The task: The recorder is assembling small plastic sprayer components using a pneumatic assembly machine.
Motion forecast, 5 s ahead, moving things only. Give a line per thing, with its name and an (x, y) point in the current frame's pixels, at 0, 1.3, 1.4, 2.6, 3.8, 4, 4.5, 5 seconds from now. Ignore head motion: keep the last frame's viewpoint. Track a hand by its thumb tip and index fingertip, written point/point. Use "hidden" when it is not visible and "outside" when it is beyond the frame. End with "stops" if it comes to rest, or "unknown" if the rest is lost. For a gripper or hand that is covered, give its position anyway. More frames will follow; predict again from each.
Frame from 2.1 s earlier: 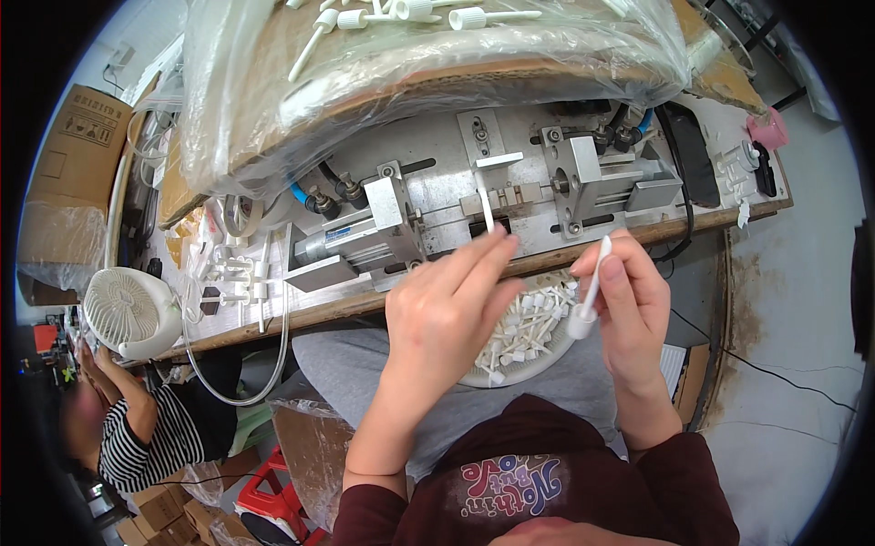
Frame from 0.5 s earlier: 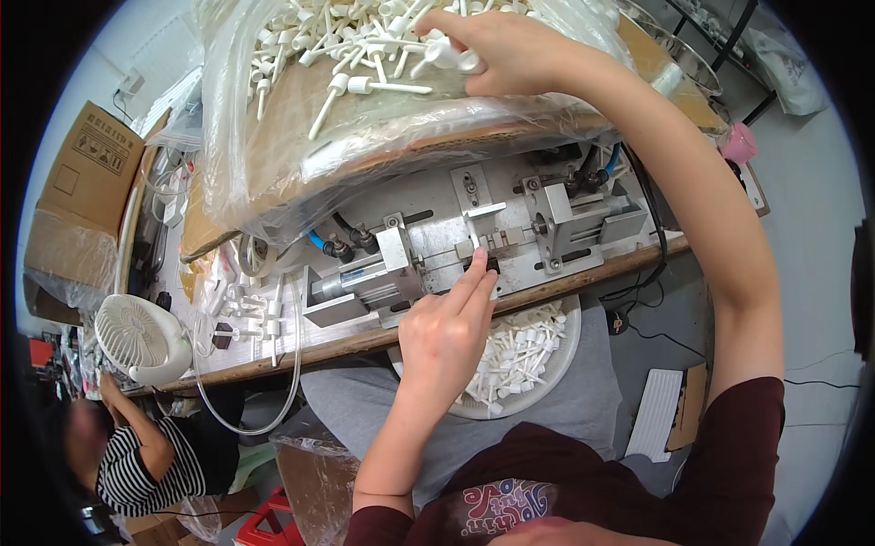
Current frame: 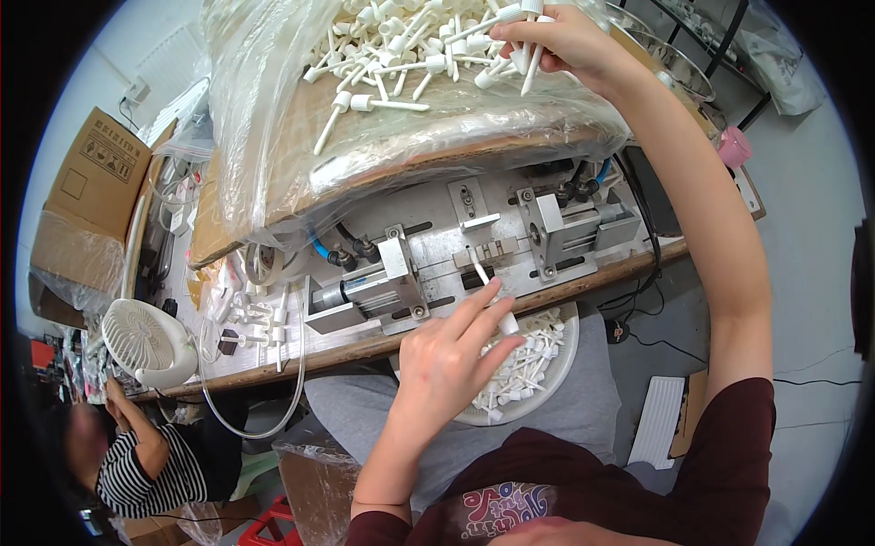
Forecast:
bunch of white plastic sprayer nozzles: (526, 44) (526, 326) (526, 327) (626, 297) (577, 305) (571, 310) (564, 317) (564, 317)
white plastic sprayer nozzle: hidden (498, 339) (497, 342) (473, 253) hidden hidden hidden hidden
white plastic sprayer nozzle: hidden hidden hidden (555, 291) (472, 255) (474, 264) hidden hidden
white plastic sprayer nozzle: hidden hidden hidden hidden (565, 295) (555, 304) (475, 266) (473, 256)
left hand: (509, 335)/(501, 301) (509, 361)/(490, 318) (512, 363)/(490, 320) (489, 309)/(486, 284) (489, 309)/(486, 286) (510, 331)/(508, 300) (489, 320)/(485, 292) (488, 311)/(486, 284)
right hand: (495, 33)/(497, 39) (522, 335)/(513, 302) (521, 337)/(513, 304) (641, 275)/(620, 262) (577, 266)/(556, 289) (557, 280)/(544, 294) (542, 296)/(534, 298) (539, 307)/(535, 295)

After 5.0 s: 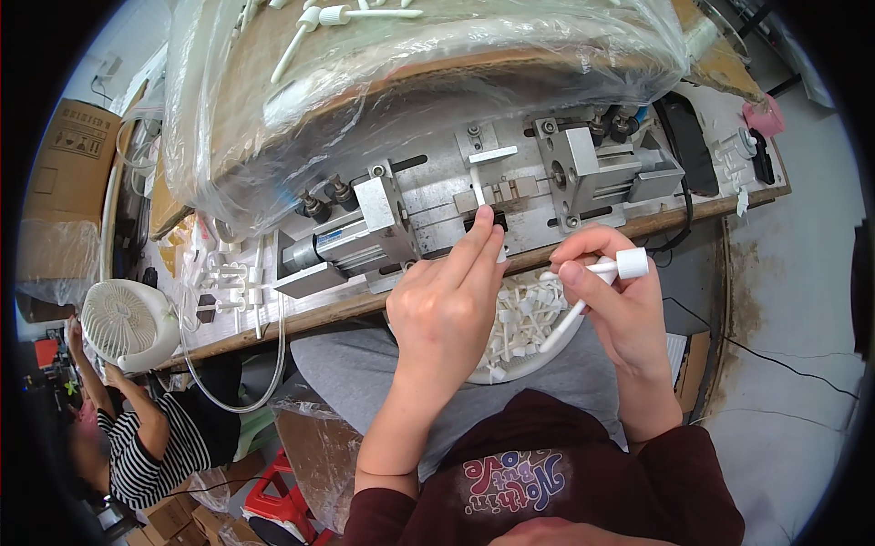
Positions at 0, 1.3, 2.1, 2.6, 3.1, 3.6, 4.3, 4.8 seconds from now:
white plastic sprayer nozzle: (602, 268) (477, 194) hidden hidden hidden hidden hidden hidden
white plastic sprayer nozzle: hidden (585, 219) (593, 225) (581, 235) (595, 207) (499, 197) (477, 192) (479, 189)
white plastic sprayer nozzle: (366, 15) (366, 15) (366, 15) (366, 15) (366, 15) (366, 15) (367, 23) (314, 56)
left hand: (497, 265)/(496, 234) (506, 270)/(504, 241) (638, 538)/(676, 525) (635, 543)/(671, 537) (624, 473)/(676, 463) (276, 56)/(290, 13) (340, 28)/(332, 12) (347, 110)/(310, 51)
right hand: (563, 269)/(558, 253) (618, 248)/(597, 188) (622, 255)/(602, 209) (614, 263)/(595, 212) (619, 240)/(614, 187) (519, 254)/(499, 224) (507, 255)/(478, 217) (508, 251)/(479, 206)

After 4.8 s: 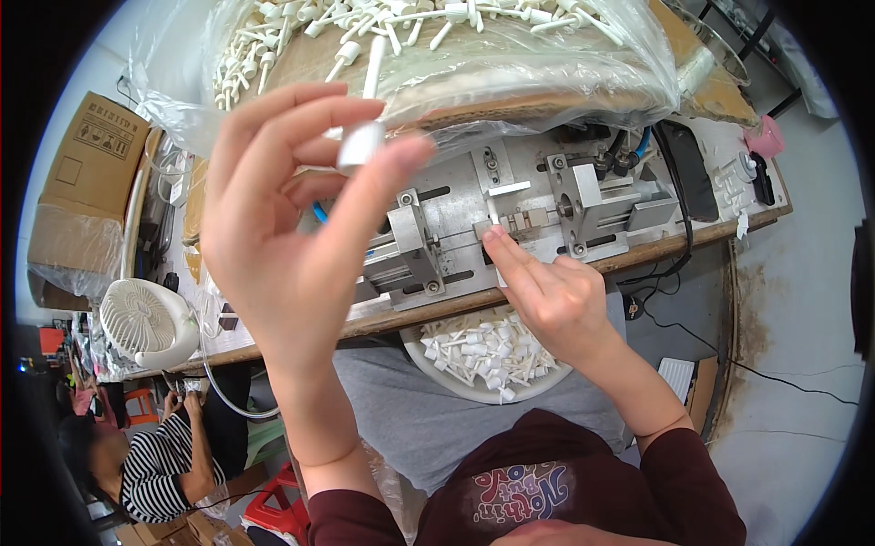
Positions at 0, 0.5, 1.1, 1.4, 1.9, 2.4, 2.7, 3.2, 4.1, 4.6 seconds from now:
white plastic sprayer nozzle: (495, 220) (499, 251) hidden hidden hidden hidden hidden hidden hidden hidden
white plastic sprayer nozzle: (368, 102) (484, 255) (498, 226) (494, 219) (493, 218) hidden hidden hidden hidden hidden
bunch of white plastic sprayer nozzles: hidden hidden (414, 48) (444, 50) (536, 6) (576, 281) (601, 286) (604, 297) (598, 312) (600, 324)
white plastic sprayer nozzle: hidden hidden hidden hidden hidden (541, 258) (497, 254) (496, 228) hidden hidden
white plastic sprayer nozzle: hidden hidden hidden hidden hidden hidden (576, 236) (597, 253) (494, 235) (494, 227)
left hand: (392, 150)/(362, 96) (492, 317)/(498, 280) (511, 290)/(509, 264) (510, 286)/(509, 261) (512, 286)/(509, 262) (521, 322)/(534, 283) (509, 306)/(507, 274) (510, 288)/(509, 259) (503, 294)/(506, 266) (512, 298)/(513, 266)
right hand: (520, 276)/(495, 235) (440, 3)/outside (432, 39)/(423, 39) (462, 46)/(464, 39) outside (541, 242)/(517, 243) (580, 241)/(556, 234) (577, 272)/(570, 238) (546, 297)/(556, 234) (572, 287)/(585, 222)

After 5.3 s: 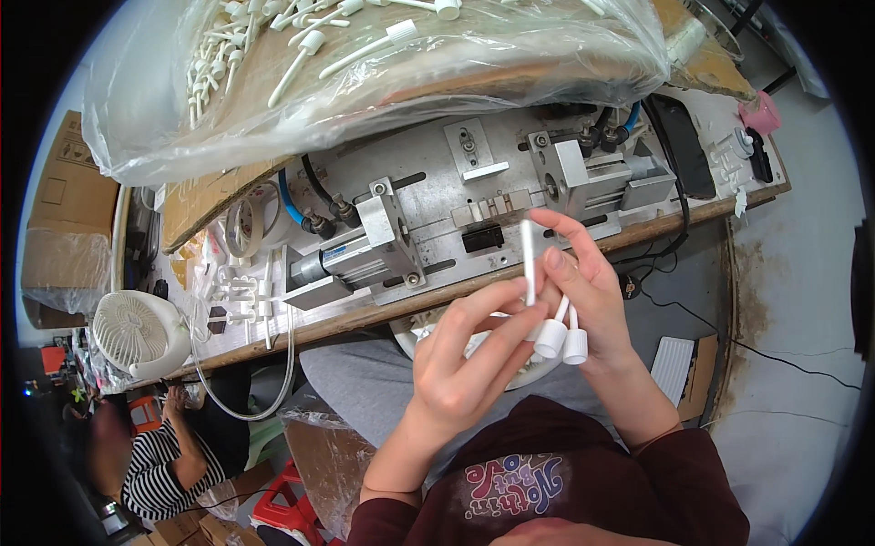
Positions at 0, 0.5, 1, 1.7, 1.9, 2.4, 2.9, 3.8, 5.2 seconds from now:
bunch of white plastic sprayer nozzles: (561, 325) (571, 334) (572, 332) (517, 296) (497, 290) hidden hidden hidden hidden
white plastic sprayer nozzle: (529, 273) (480, 224) (477, 213) hidden hidden hidden hidden hidden hidden
white plastic sprayer nozzle: hidden hidden hidden hidden (506, 286) (478, 218) (476, 210) hidden hidden
white plastic sprayer nozzle: hidden hidden hidden hidden (483, 283) (427, 284) (426, 285) (487, 252) (485, 246)
bunch of white plastic sprayer nozzles: hidden hidden hidden hidden hidden hidden hidden (315, 65) (570, 205)
left hand: (523, 332)/(537, 302) (508, 284)/(499, 255) (502, 275)/(495, 247) (531, 326)/(530, 282) (496, 311)/(506, 265) (453, 320)/(442, 253) (453, 346)/(418, 302) (497, 302)/(493, 274) (550, 337)/(539, 298)
right hand: (548, 248)/(534, 216) (571, 258)/(563, 227) (577, 253)/(570, 223) (545, 272)/(559, 210) (509, 335)/(506, 296) (505, 282)/(492, 252) (505, 278)/(493, 254) (315, 98)/(317, 63) (599, 196)/(544, 169)

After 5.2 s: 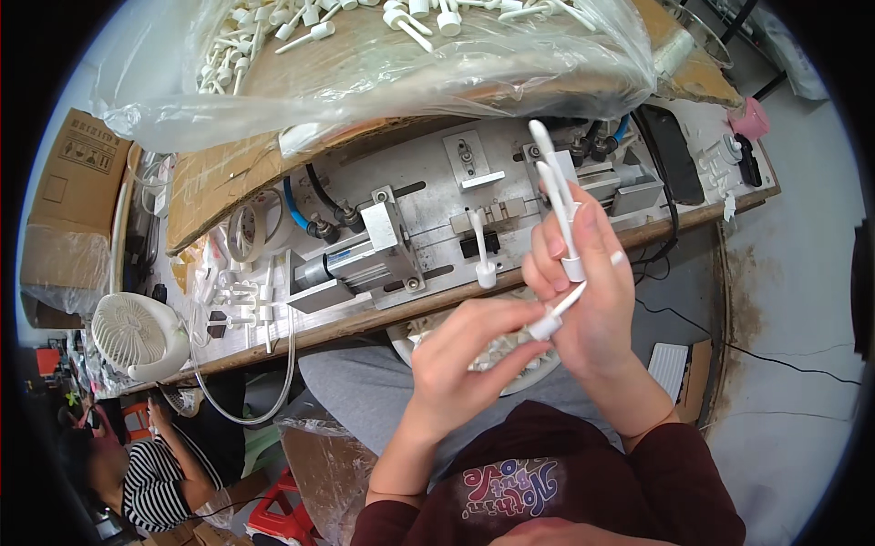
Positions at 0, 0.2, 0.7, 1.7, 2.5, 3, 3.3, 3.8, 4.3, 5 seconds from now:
bunch of white plastic sprayer nozzles: (562, 212) (556, 208) (610, 215) (522, 255) hidden hidden hidden hidden hidden hidden
white plastic sprayer nozzle: (555, 314) (563, 319) (475, 232) hidden hidden hidden hidden hidden hidden hidden
white plastic sprayer nozzle: hidden hidden (602, 235) (523, 278) (474, 219) (500, 332) hidden hidden hidden hidden
white plastic sprayer nozzle: hidden hidden (615, 182) (523, 239) (567, 250) (479, 230) (474, 219) (480, 250) hidden hidden
left hand: (545, 337)/(534, 300) (549, 366)/(556, 331) (489, 288)/(491, 261) (522, 314)/(524, 289) (491, 280)/(489, 251) (502, 363)/(501, 337) (503, 373)/(501, 349) (521, 378)/(517, 330) (521, 382)/(525, 339) (519, 377)/(525, 346)
right hand: (589, 203)/(537, 179) (590, 203)/(541, 178) (632, 216)/(605, 182) (543, 268)/(534, 235) (544, 313)/(559, 266) (510, 295)/(498, 267) (505, 285)/(499, 266) (470, 48)/(481, 35) (403, 5)/outside (441, 37)/outside

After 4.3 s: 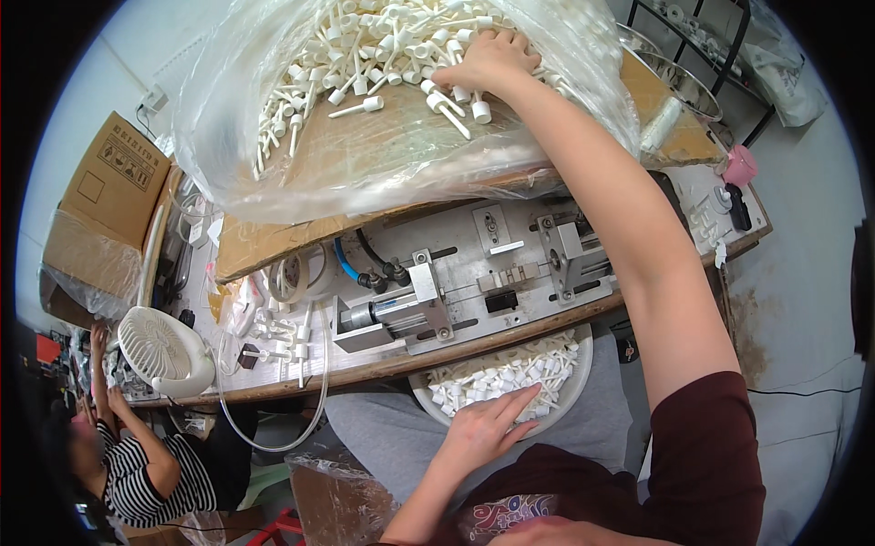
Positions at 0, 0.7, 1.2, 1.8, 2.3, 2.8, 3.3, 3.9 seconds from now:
left hand: (533, 424)/(536, 384) (530, 421)/(536, 392) (526, 413)/(530, 385) (511, 419)/(507, 394) (506, 401)/(498, 385) (513, 373)/(508, 368) (511, 371)/(507, 360) (518, 380)/(512, 373)
right hand: (438, 83)/(491, 35) (471, 118)/(463, 63) (472, 120)/(457, 63) (521, 242)/(530, 183) (504, 399)/(476, 396) (530, 381)/(526, 371) (553, 363)/(548, 355) (550, 369)/(541, 360)

